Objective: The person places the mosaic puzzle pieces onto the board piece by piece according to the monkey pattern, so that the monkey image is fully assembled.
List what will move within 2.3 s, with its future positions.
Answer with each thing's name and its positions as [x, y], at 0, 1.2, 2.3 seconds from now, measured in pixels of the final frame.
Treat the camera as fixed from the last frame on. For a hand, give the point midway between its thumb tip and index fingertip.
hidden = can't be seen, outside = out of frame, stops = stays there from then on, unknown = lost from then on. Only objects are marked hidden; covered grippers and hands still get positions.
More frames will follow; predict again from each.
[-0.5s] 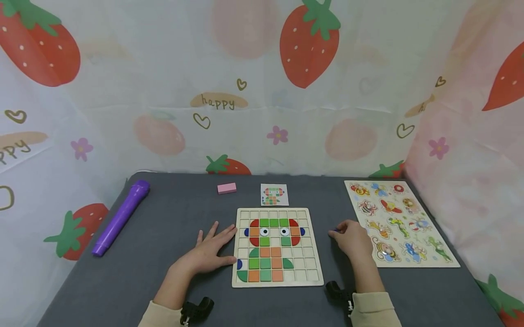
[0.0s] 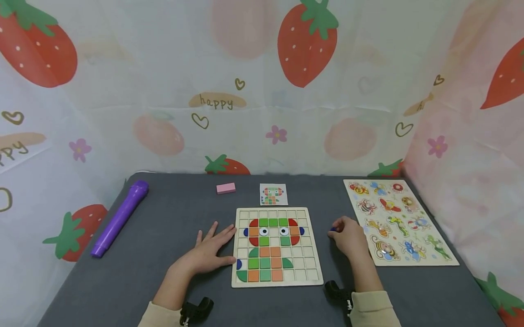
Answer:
small blue semicircle mosaic piece: [334, 229] [283, 231] [237, 251]
right hand: [324, 226] [279, 229] [237, 240]

